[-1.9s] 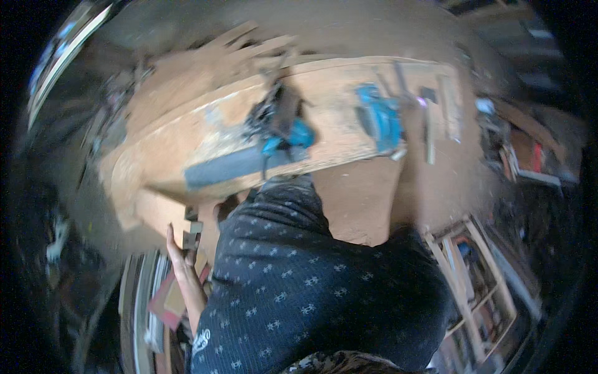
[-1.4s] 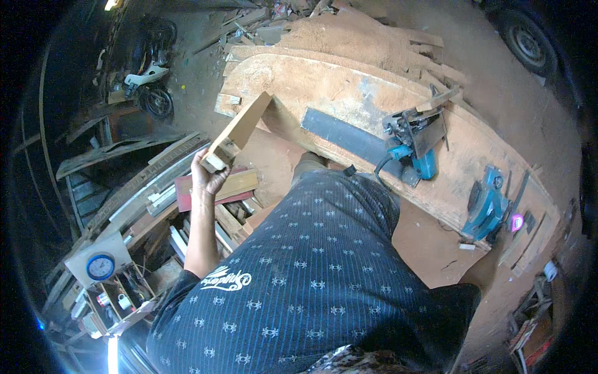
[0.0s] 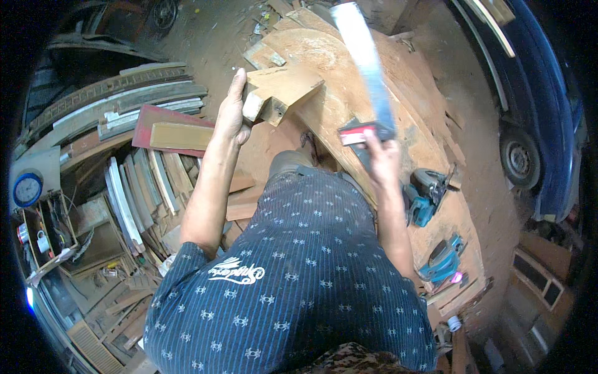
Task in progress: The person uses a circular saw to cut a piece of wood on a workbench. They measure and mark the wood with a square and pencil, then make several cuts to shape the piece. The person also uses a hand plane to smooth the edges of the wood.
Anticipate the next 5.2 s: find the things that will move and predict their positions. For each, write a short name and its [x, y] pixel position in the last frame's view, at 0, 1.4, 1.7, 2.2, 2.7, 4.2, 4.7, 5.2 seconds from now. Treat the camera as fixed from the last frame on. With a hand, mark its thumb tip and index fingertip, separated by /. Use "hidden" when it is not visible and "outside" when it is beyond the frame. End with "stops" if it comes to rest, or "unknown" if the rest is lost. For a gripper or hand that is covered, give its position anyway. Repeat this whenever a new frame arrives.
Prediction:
wooden board with notched end: [283, 91] [263, 95] [259, 98] [259, 99] [287, 115] [278, 104] [271, 107] [272, 109]
metal try square with red label: [372, 86] [333, 74] [305, 76] [305, 76] [299, 70] [329, 64] [312, 72] [326, 74]
left hand: [241, 71]/[262, 75] [209, 79]/[235, 81] [206, 82]/[230, 84] [208, 83]/[233, 88] [280, 116]/[270, 87] [264, 105]/[260, 100] [248, 120]/[245, 110] [246, 126]/[241, 115]
right hand: [366, 133]/[368, 126] [339, 96]/[339, 97] [322, 96]/[321, 96] [322, 97]/[322, 96] [322, 92]/[322, 92] [347, 84]/[347, 84] [330, 87]/[331, 87] [344, 90]/[345, 90]

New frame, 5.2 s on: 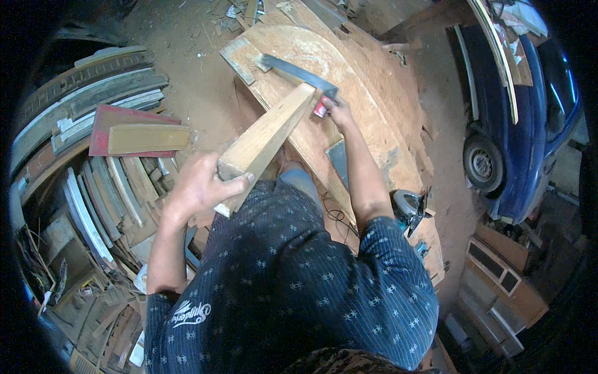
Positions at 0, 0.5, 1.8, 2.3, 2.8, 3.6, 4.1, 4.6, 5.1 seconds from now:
wooden board with notched end: [264, 143] [264, 116] [297, 125] [297, 125] [297, 125] [297, 125] [297, 125] [297, 125] [296, 120]
metal try square with red label: [306, 79] [378, 118] stops
teal circular saw: [409, 209] [409, 209] [409, 209] [411, 213] [425, 247] [424, 234] stops
blue electric hand planer: [421, 251] [421, 251] [421, 251] [421, 251] [421, 251] [410, 294] [398, 253] [369, 213] [350, 195]
left hand: [247, 181]/[232, 155] [224, 150]/[241, 110] [226, 149]/[219, 143] [292, 186]/[286, 189] [285, 208]/[279, 214] [361, 224]/[356, 217] [401, 239]/[409, 224] [360, 190]/[358, 173] [309, 126]/[296, 106]
right hand: [325, 100]/[325, 98] [300, 116]/[306, 89] [327, 166]/[338, 159] [368, 200]/[368, 193] [396, 236]/[394, 232] [423, 297]/[423, 293] [416, 264]/[407, 258] [379, 218]/[373, 222] [364, 208]/[362, 209]

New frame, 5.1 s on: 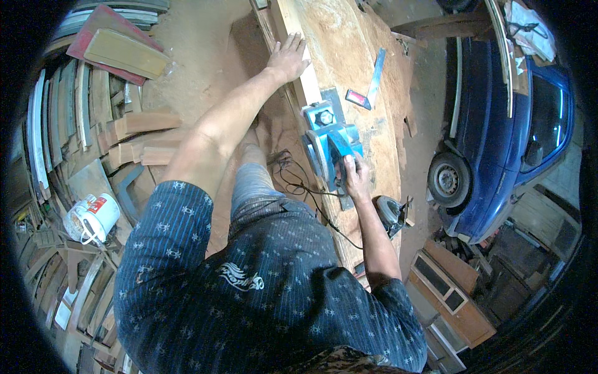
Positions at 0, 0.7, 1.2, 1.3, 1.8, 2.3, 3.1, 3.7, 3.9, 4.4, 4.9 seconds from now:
wooden board with notched end: [296, 51] [297, 45] [296, 43] [296, 43] [296, 43] [309, 104] [302, 63] [300, 59] [304, 65] [295, 61] [275, 71]
blue electric hand planer: [331, 145] [325, 118] [326, 115] [326, 115] [319, 94] [304, 50] [290, 1] outside outside [374, 129] [378, 161]
left hand: [308, 60]/[302, 39] [306, 60]/[302, 45] [324, 91]/[325, 73] [323, 90]/[326, 72] [290, 97]/[279, 89] [317, 142]/[316, 131] [314, 144]/[323, 124] [312, 147]/[321, 132] [308, 146]/[314, 135] [309, 112]/[287, 99] [278, 125]/[264, 111]
right hand: [348, 156]/[342, 161] [340, 128]/[334, 133] [338, 121]/[333, 124] [337, 119]/[333, 120] [333, 97]/[328, 105] [318, 37]/[315, 51] outside/[300, 1] outside outside [391, 128]/[383, 132] [392, 145]/[401, 154]

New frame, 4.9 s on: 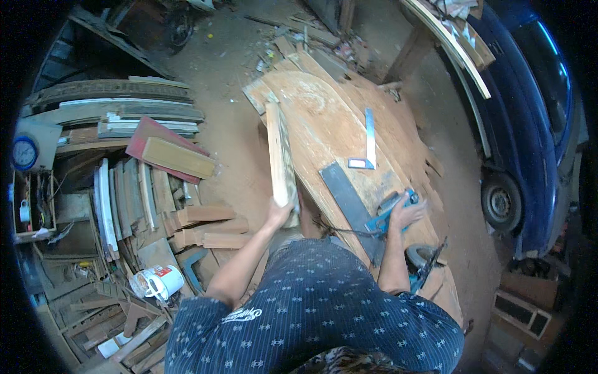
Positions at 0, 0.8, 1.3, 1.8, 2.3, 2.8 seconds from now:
wooden board with notched end: [281, 161] [266, 157] [254, 130] [242, 120] [230, 116] [231, 110]
metal try square with red label: [369, 145] [373, 143] [313, 117] [271, 122] [268, 118] [274, 117]
left hand: [295, 202]/[285, 193] [261, 202]/[262, 187] [263, 170]/[267, 165] [257, 155]/[261, 150] [254, 148]/[259, 142] [247, 149]/[251, 142]
right hand: [405, 194]/[418, 200] [367, 155]/[368, 156] [327, 153]/[326, 151] [292, 152]/[292, 146] [292, 150]/[294, 143] [299, 146]/[299, 141]

